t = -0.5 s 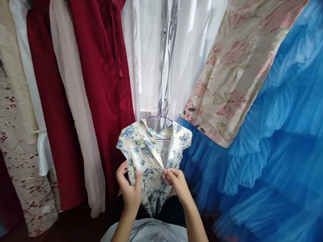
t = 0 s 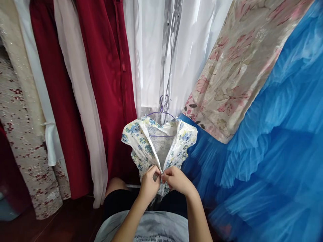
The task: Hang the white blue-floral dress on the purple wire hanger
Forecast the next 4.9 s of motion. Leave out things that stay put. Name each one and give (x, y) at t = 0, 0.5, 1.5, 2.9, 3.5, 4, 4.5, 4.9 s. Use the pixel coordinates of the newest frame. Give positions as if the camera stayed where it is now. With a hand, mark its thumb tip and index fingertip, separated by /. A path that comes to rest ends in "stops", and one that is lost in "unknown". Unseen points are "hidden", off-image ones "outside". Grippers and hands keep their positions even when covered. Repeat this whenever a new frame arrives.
white blue-floral dress: (158, 158) (157, 151) (156, 153) (169, 186) (162, 155) (164, 150) (156, 151) (155, 152)
purple wire hanger: (162, 121) (162, 121) (162, 121) (162, 121) (162, 121) (162, 121) (162, 121) (154, 108)
left hand: (159, 176)/(160, 179) (161, 179)/(163, 179) (159, 116)/(160, 119) (171, 169)/(171, 167) (151, 141)/(144, 146) (134, 133)/(133, 134) (141, 114)/(136, 111) (144, 110)/(137, 115)
right hand: (163, 177)/(164, 185) (167, 142)/(165, 147) (161, 130)/(160, 135) (183, 166)/(180, 164) (182, 125)/(182, 124) (180, 125)/(178, 124) (182, 128)/(185, 128) (174, 117)/(176, 117)

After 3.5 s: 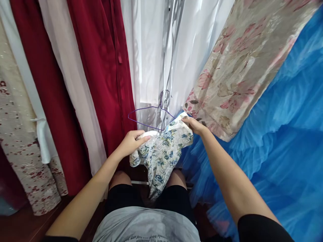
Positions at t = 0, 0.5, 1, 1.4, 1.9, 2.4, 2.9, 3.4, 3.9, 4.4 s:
white blue-floral dress: (161, 153) (163, 148) (155, 148) (154, 150) (89, 179) (154, 155) (155, 152) (157, 151) (159, 154) (161, 147)
purple wire hanger: (155, 116) (155, 116) (155, 116) (153, 103) (108, 106) (170, 113) stops
left hand: (149, 138)/(142, 143) (132, 130)/(131, 131) (139, 110)/(134, 106) (143, 105)/(135, 111) (136, 89)/(146, 111) (139, 117)/(149, 120) (143, 154)/(143, 149) (157, 171)/(154, 162) (144, 165)/(136, 160) (166, 170)/(161, 162)
right hand: (182, 122)/(182, 121) (180, 121)/(179, 120) (182, 124)/(185, 125) (174, 113)/(176, 113) (154, 117)/(154, 109) (193, 127)/(189, 130) (193, 125)/(190, 129) (164, 159)/(162, 171) (168, 162)/(169, 173) (164, 165)/(164, 175)

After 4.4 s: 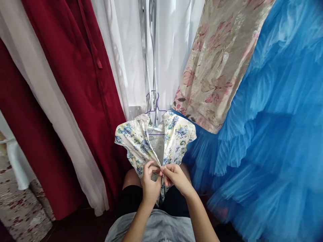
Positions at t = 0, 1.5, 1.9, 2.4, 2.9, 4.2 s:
white blue-floral dress: (154, 149) (151, 149) (161, 148) (172, 174) (169, 193) (147, 159)
left hand: (162, 171)/(156, 164) (113, 112)/(115, 117) (127, 147)/(127, 146) (161, 150)/(163, 155) (162, 195)/(164, 194) (117, 133)/(113, 130)
right hand: (159, 167)/(160, 177) (153, 137)/(153, 145) (162, 148)/(160, 155) (163, 161)/(160, 161) (170, 185)/(168, 183) (163, 133)/(166, 139)

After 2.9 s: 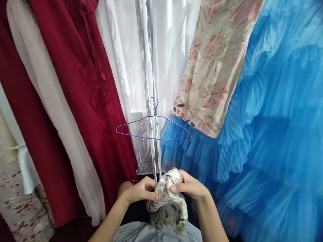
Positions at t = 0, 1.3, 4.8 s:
white blue-floral dress: (168, 200) (148, 165) (152, 160)
left hand: (161, 203)/(164, 202) (119, 140)/(115, 137) (121, 141)/(122, 142)
right hand: (169, 191)/(168, 190) (163, 139)/(167, 145) unknown

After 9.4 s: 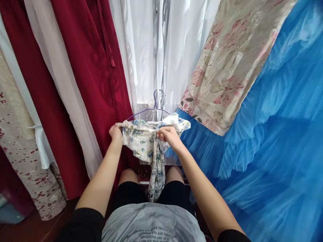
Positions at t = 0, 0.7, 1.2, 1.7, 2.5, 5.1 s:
white blue-floral dress: (154, 147) (163, 176) (174, 178) (159, 151) (155, 143) hidden
purple wire hanger: (154, 114) (154, 114) (154, 114) (154, 114) (154, 114) (175, 119)
left hand: (119, 120)/(120, 124) (174, 142)/(174, 143) (166, 178)/(162, 177) (147, 139)/(147, 140) (133, 109)/(131, 106) unknown
right hand: (158, 131)/(158, 137) (172, 155)/(168, 155) (183, 153)/(182, 153) (175, 115)/(175, 115) (175, 117)/(175, 119) (174, 108)/(172, 107)

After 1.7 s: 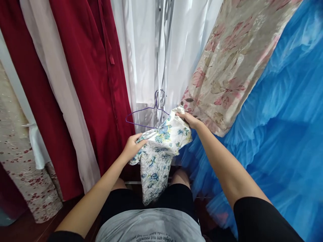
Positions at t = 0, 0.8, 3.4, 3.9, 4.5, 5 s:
white blue-floral dress: (159, 151) (155, 144) hidden hidden (155, 152) (161, 150)
purple wire hanger: (153, 116) (153, 116) (177, 119) (163, 109) (164, 116) (164, 116)
left hand: (148, 139)/(147, 140) (132, 109)/(130, 106) unknown
right hand: (175, 115)/(175, 115) (176, 118)/(175, 119) (175, 108)/(174, 107) (162, 101)/(167, 101) (178, 139)/(173, 140) (165, 158)/(169, 162)

